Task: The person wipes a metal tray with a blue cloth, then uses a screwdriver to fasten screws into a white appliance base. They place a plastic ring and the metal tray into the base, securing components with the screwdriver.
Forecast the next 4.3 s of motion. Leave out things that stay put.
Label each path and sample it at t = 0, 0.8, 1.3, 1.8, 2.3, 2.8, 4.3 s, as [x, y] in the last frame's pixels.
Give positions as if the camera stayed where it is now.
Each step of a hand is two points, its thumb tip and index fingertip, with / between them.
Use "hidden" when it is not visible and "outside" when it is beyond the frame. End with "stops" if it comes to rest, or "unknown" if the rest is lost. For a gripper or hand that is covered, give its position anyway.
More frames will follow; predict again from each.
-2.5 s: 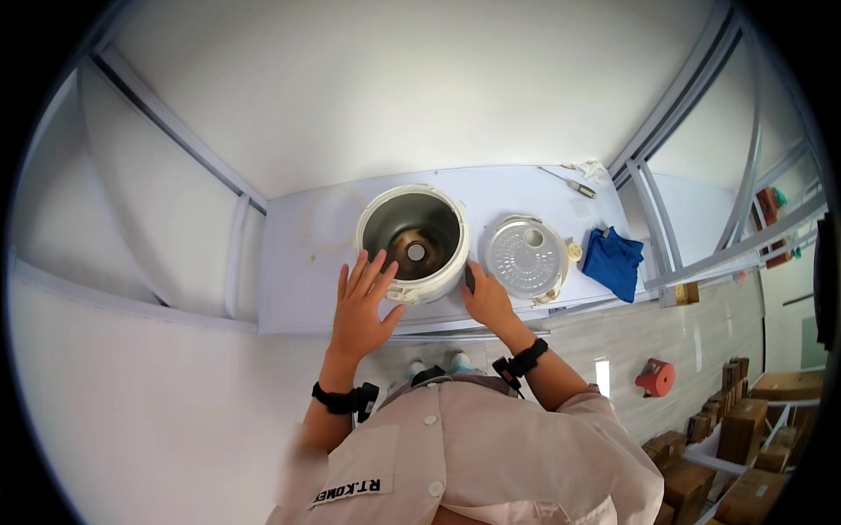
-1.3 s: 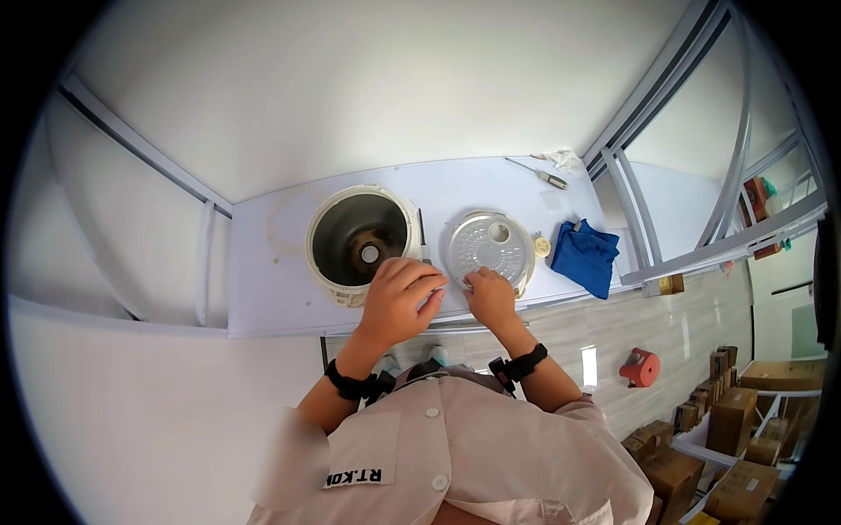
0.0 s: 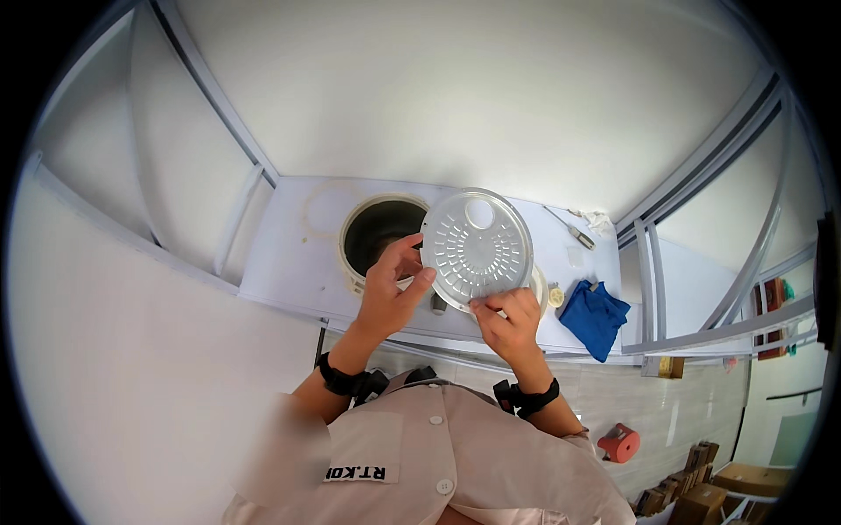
round embossed metal tray: [476, 249] [433, 302] [416, 263] [399, 249] stops
left hand: [430, 274]/[419, 236] [396, 264]/[398, 244] [372, 246]/[372, 223] [361, 225]/[365, 211] [363, 215]/[369, 207] stops
right hand: [476, 308]/[473, 306] [486, 289]/[493, 263] [466, 260]/[474, 244] [443, 260]/[454, 242] [437, 262]/[453, 242] [439, 262]/[454, 242] [436, 263]/[447, 232]

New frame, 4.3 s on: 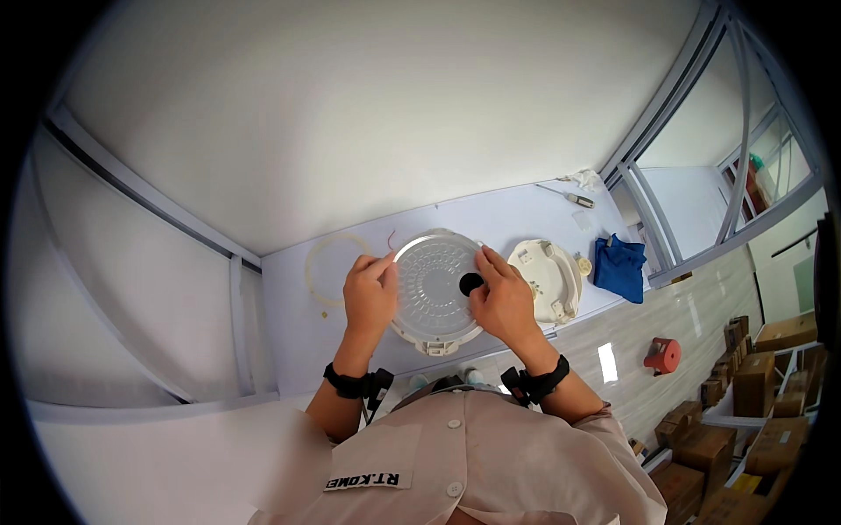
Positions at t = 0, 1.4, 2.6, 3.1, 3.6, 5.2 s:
large gray-handled screwdriver: hidden hidden hidden [499, 301] [512, 271] [614, 252]
left hand: [393, 265]/[393, 255] [400, 275]/[390, 268] [457, 333]/[453, 311] [456, 331]/[452, 312] [489, 319]/[486, 304] [548, 256]/[547, 252]
right hand: [484, 288]/[481, 254] [489, 282]/[492, 264] [486, 321]/[492, 303] [502, 314]/[498, 289] [529, 314]/[520, 284] [631, 282]/[624, 259]

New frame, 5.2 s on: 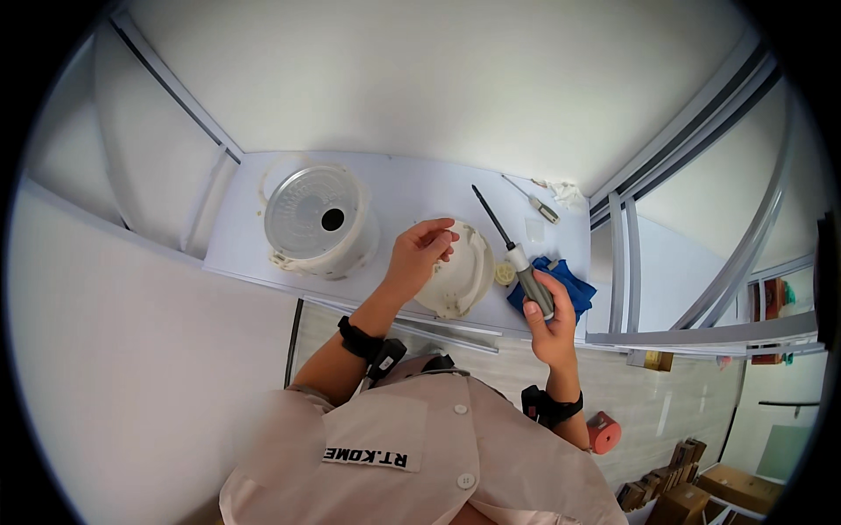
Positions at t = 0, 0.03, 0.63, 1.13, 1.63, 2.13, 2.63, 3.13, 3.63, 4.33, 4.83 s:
large gray-handled screwdriver: [519, 260] [518, 261] [496, 275] [491, 270] [393, 252] [332, 223] [317, 224] [299, 215] [282, 222] [301, 221] [301, 224]
small screw: hidden hidden [431, 215] [417, 226] [355, 256] hidden hidden hidden hidden hidden hidden
left hand: [447, 235]/[451, 232] [445, 232]/[450, 228] [421, 215]/[429, 211] [408, 226]/[416, 222] [355, 262]/[350, 256] [336, 264]/[335, 247] [334, 260]/[337, 248] [336, 257]/[335, 250] [339, 253]/[335, 251] stops
right hand: [525, 304]/[532, 276] [525, 305]/[531, 277] [514, 313]/[517, 286] [521, 303]/[532, 274] [429, 250]/[443, 225] [336, 199]/[362, 191] [315, 204]/[346, 197] [287, 196]/[297, 174] [284, 232]/[272, 178] [305, 219]/[281, 169] [306, 224]/[293, 173]

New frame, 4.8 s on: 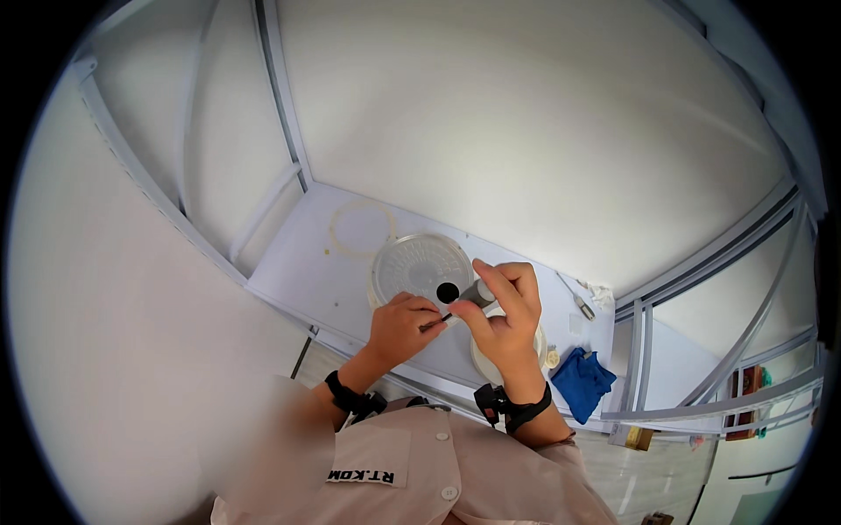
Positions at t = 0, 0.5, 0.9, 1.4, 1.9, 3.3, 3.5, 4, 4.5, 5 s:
large gray-handled screwdriver: [468, 301] [467, 295] [467, 294] [459, 299] [458, 299] [460, 297] [461, 297] [495, 312] [461, 333] [466, 327]
left hand: [441, 323]/[437, 320] [437, 326]/[436, 320] [438, 326]/[436, 322] [439, 327]/[438, 320] [439, 327]/[437, 322] [439, 328]/[438, 323] [438, 328]/[438, 320] [405, 330]/[405, 295] [395, 335]/[394, 296] [420, 352]/[416, 311]
right hand: [464, 300]/[478, 254] [467, 297]/[481, 255] [471, 291]/[480, 255] [458, 303]/[468, 266] [453, 307]/[470, 260] [459, 296]/[469, 266] [456, 298]/[477, 255] [491, 298]/[523, 260] [452, 339]/[452, 311] [454, 330]/[458, 308]

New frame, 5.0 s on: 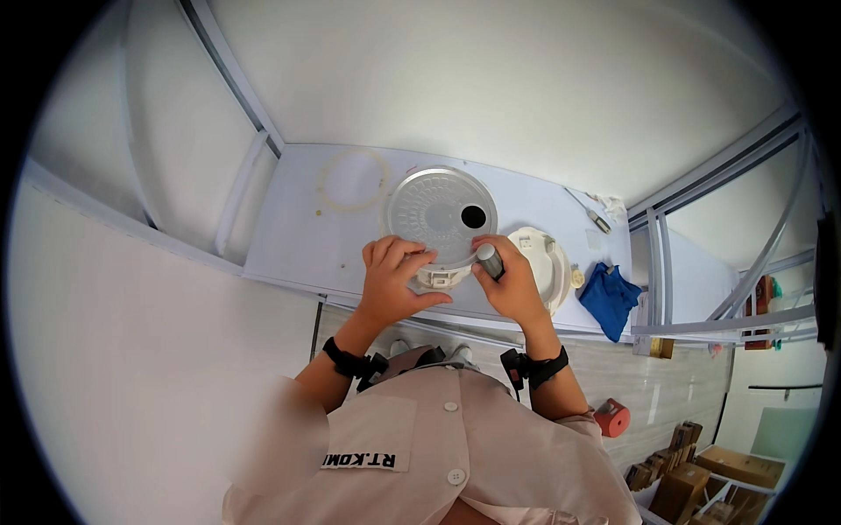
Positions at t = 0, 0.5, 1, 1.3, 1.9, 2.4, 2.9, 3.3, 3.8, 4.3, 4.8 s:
large gray-handled screwdriver: [490, 262] [516, 253] [580, 274] [608, 286] [630, 303] [623, 293] [623, 288] [606, 289] [594, 311] [573, 304] [566, 278]
small screw: hidden hidden hidden hidden hidden hidden [545, 287] [523, 291] [511, 290] [489, 281] [484, 260]
left hand: [446, 298]/[433, 256] [460, 289]/[451, 257] [505, 295]/[506, 279] [535, 289]/[539, 283] [512, 271]/[509, 270] [545, 275]/[544, 272] [543, 285]/[540, 281] [519, 289]/[524, 283] [508, 294]/[508, 285] [487, 285]/[486, 276] [482, 265]/[481, 256]
right hand: [477, 268]/[477, 244] [498, 252]/[508, 233] [571, 258]/[576, 243] [598, 276]/[603, 261] [614, 303]/[621, 286] [619, 296]/[626, 273] [647, 291]/[640, 264] [638, 302]/[633, 265] [630, 347]/[635, 303] [613, 341]/[621, 293] [593, 307]/[626, 248]

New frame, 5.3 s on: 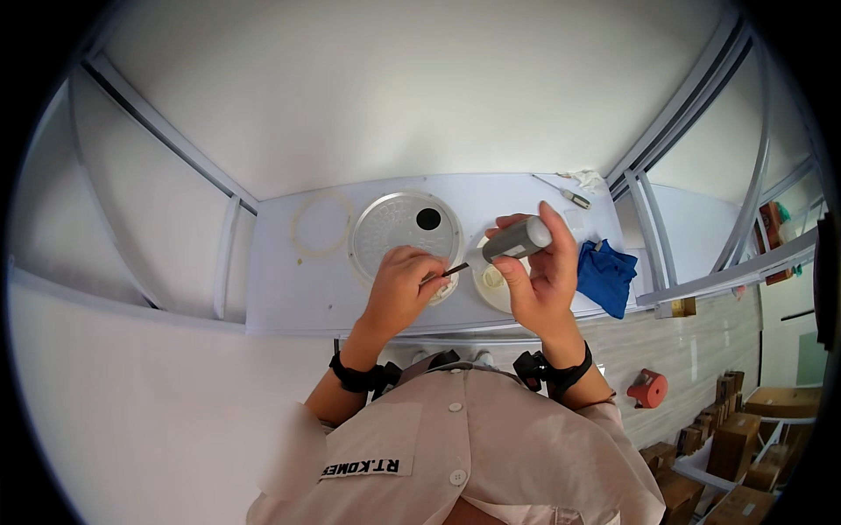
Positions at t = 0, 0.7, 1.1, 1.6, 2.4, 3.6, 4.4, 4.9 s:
large gray-handled screwdriver: [488, 253] [470, 242] [461, 248] [447, 240] [446, 247] [434, 260] stops
left hand: [445, 281]/[438, 272] [443, 301]/[436, 274] [442, 299]/[438, 273] [438, 290]/[436, 275] stops
right hand: [491, 266]/[532, 202] [468, 247]/[498, 186] [444, 260]/[470, 202] [445, 256]/[446, 202] [445, 252]/[448, 199] [437, 270]/[426, 217] [428, 280]/[439, 219] [434, 269]/[438, 219]

